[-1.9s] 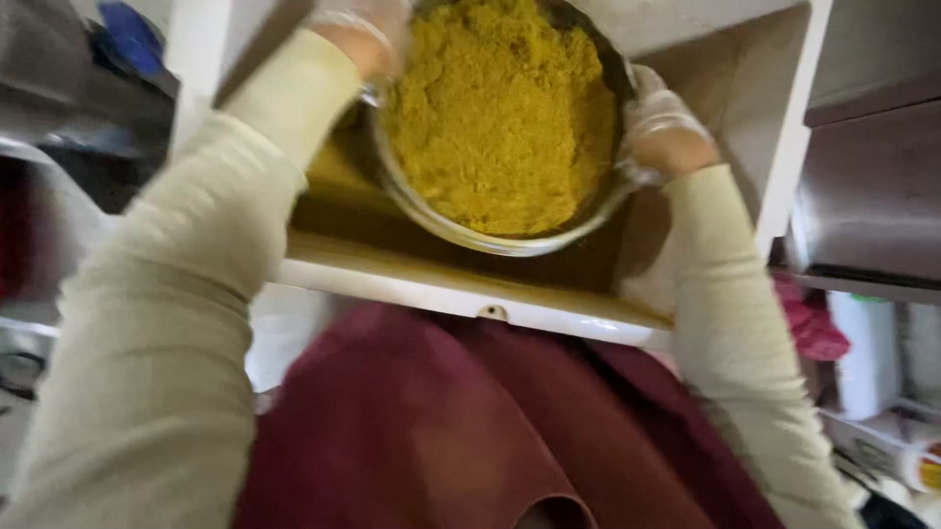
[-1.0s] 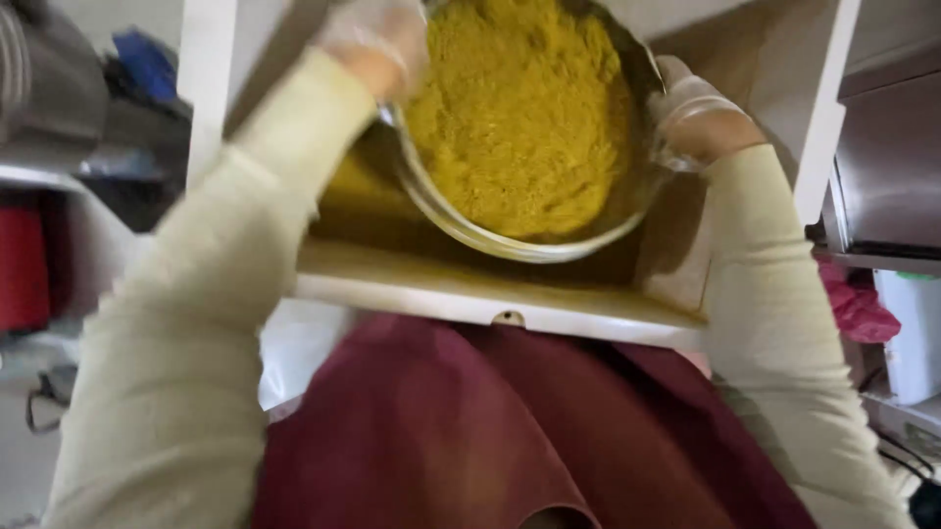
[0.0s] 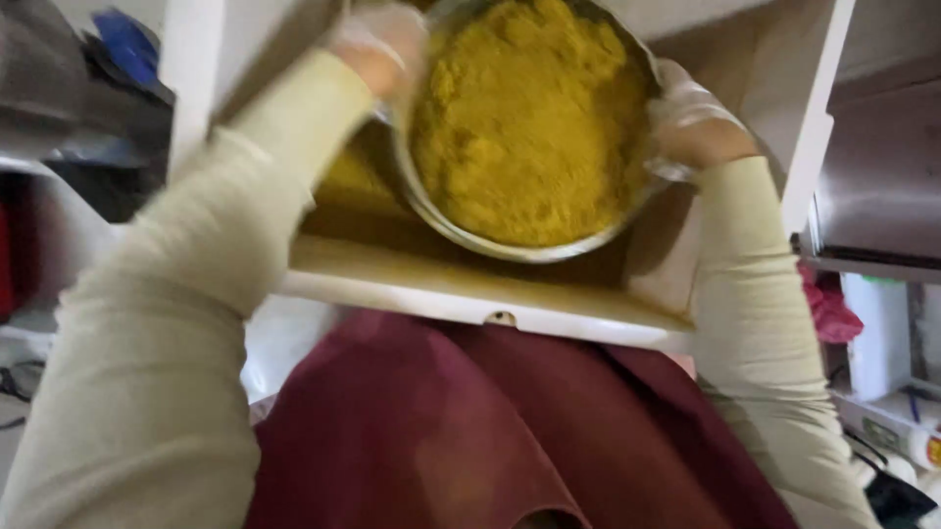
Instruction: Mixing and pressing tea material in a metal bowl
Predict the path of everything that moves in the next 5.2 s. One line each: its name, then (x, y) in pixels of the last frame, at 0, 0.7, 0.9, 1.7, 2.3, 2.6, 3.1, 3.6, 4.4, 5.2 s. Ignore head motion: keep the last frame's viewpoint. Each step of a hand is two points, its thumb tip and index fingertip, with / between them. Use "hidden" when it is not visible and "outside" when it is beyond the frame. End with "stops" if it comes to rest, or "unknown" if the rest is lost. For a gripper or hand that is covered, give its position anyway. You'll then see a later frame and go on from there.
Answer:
round metal sieve bowl of yellow tea powder: (526, 122) (533, 125) (514, 125) (549, 127) (536, 135) (525, 128) (534, 125) (511, 110) (505, 120) (532, 138)
left hand: (413, 50)/(412, 31) (419, 75)/(417, 54) (402, 61)/(399, 39) (433, 87)/(429, 62) (422, 87)/(418, 62) (413, 89)/(409, 62) (414, 137)/(397, 94) (404, 123)/(389, 90) (402, 100)/(389, 81) (397, 94)/(389, 88)
right hand: (649, 165)/(651, 126) (652, 149)/(651, 121) (651, 159)/(650, 132) (663, 135)/(659, 118) (665, 134)/(659, 125) (654, 135)/(648, 129) (653, 123)/(644, 124) (655, 121)/(645, 126) (639, 129)/(641, 107) (648, 141)/(643, 91)

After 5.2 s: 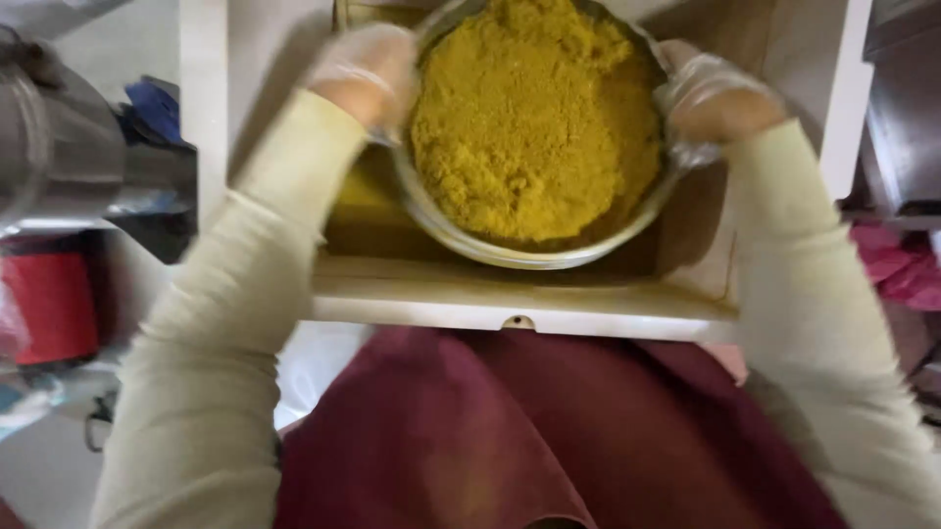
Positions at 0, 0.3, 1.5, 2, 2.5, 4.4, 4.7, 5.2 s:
round metal sieve bowl of yellow tea powder: (535, 126) (565, 125) (538, 129) (537, 129) (537, 129) (510, 130) stops
left hand: (397, 99)/(389, 95) (420, 96)/(414, 95) (418, 106)/(419, 99) (413, 109)/(416, 100) (416, 101)/(413, 93) (406, 75)/(413, 60) (415, 99)/(409, 83) (405, 91)/(407, 87)
right hand: (659, 114)/(650, 60) (676, 90)/(672, 57) (574, 117)/(561, 78) (551, 109)/(542, 62) (514, 142)/(562, 83) (587, 119)/(578, 110) (549, 111)/(540, 76) (536, 116)/(531, 80)

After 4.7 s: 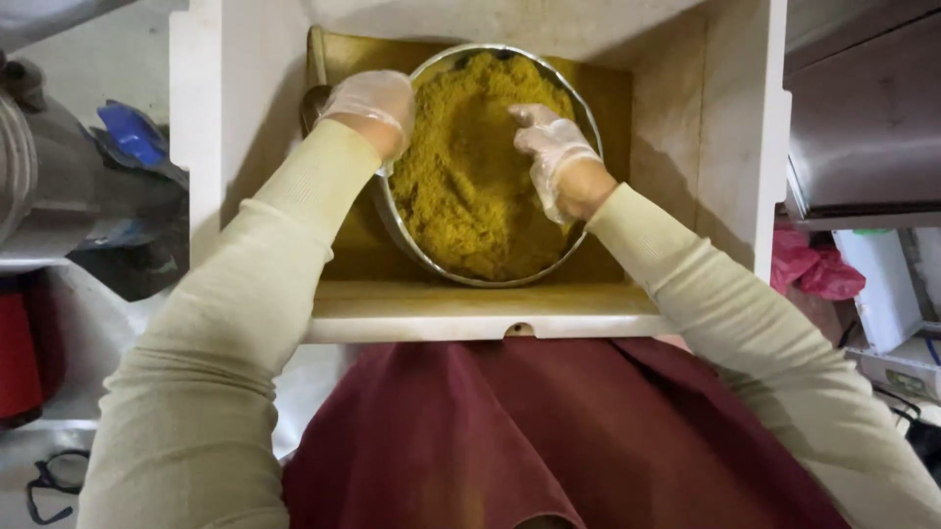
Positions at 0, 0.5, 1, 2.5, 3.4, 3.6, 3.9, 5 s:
left hand: (394, 129)/(385, 114) (383, 122)/(384, 118) (388, 134)/(376, 113) (391, 124)/(386, 111) (401, 141)/(394, 114) (395, 147)/(389, 122) (388, 145)/(386, 117) (399, 130)/(390, 72)
right hand: (521, 137)/(509, 107) (508, 143)/(499, 111) (557, 146)/(546, 139) (541, 159)/(551, 150) (514, 144)/(483, 119) (495, 158)/(476, 113) (546, 161)/(526, 136) (530, 152)/(496, 120)

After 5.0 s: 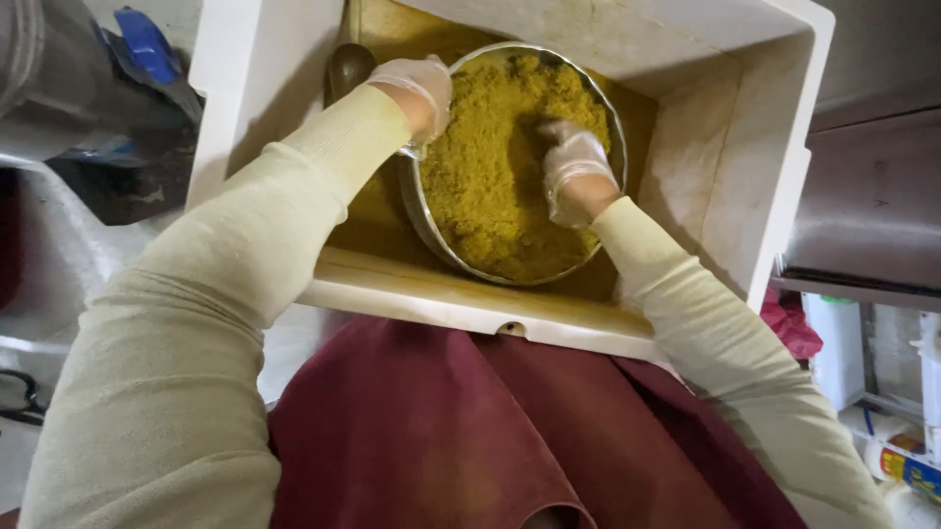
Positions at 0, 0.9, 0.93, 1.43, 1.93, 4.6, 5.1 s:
round metal sieve bowl of yellow tea powder: (516, 163) (499, 173) (502, 175) (494, 157) (487, 155) (512, 136) (496, 128)
left hand: (431, 114)/(434, 54) (405, 117)/(399, 102) (406, 118)/(399, 105) (417, 101)/(407, 96) (401, 126)/(392, 109) unknown
right hand: (554, 165)/(527, 125) (506, 171)/(487, 136) (500, 172)/(485, 141) (511, 160)/(502, 121) (550, 108)/(539, 96) (629, 113)/(639, 127) (625, 133)/(624, 133)

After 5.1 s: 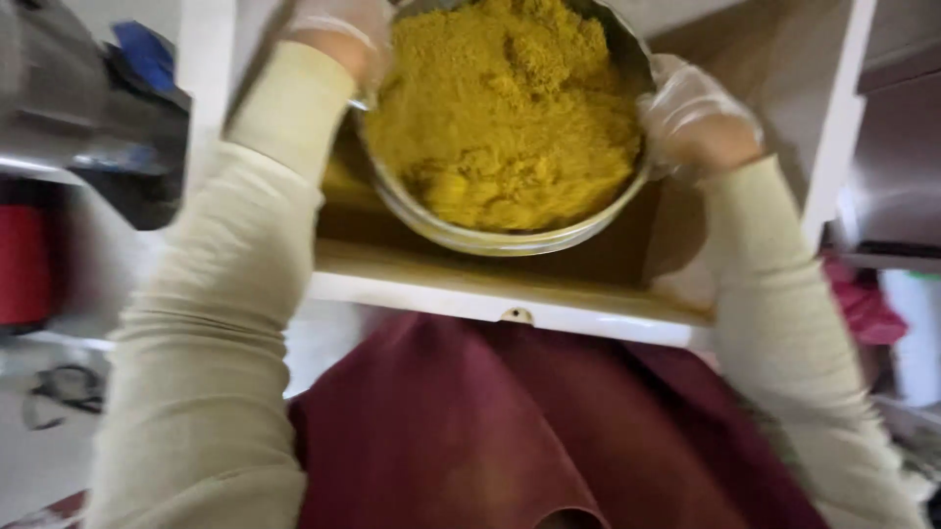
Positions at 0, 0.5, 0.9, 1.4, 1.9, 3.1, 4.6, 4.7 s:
round metal sieve bowl of yellow tea powder: (504, 112) (500, 110) (518, 134) (530, 131) (526, 140) (524, 153) stops
right hand: (643, 99)/(642, 99) (639, 120)/(634, 109) (634, 171)/(645, 132) (489, 123)/(471, 84) (493, 95)/(478, 50) (493, 114)/(478, 102) (573, 69)/(577, 78) (598, 54)/(609, 59)

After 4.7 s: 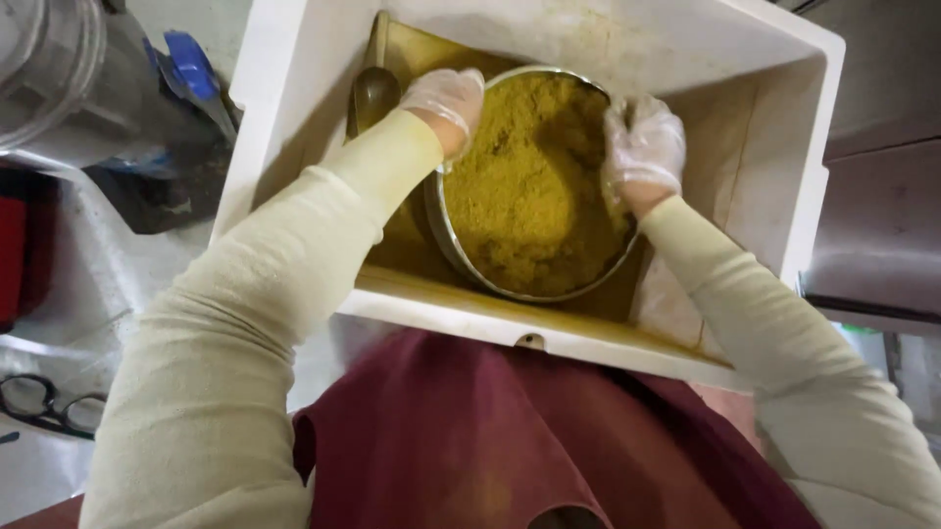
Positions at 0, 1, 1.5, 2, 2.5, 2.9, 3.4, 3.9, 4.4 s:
left hand: (450, 147)/(457, 108) (449, 157)/(456, 103) (441, 149)/(454, 95) (448, 141)/(454, 105) (441, 155)/(455, 99) (438, 145)/(446, 96) (437, 128)/(439, 105) (429, 133)/(437, 102) (430, 148)/(439, 111)
right hand: (609, 106)/(616, 111) (508, 102)/(517, 107) (518, 176)/(503, 151) (561, 112)/(551, 96) (511, 135)/(499, 112) (544, 188)/(576, 109) (534, 167)/(535, 94) (547, 126)/(534, 99) (557, 148)/(545, 112)

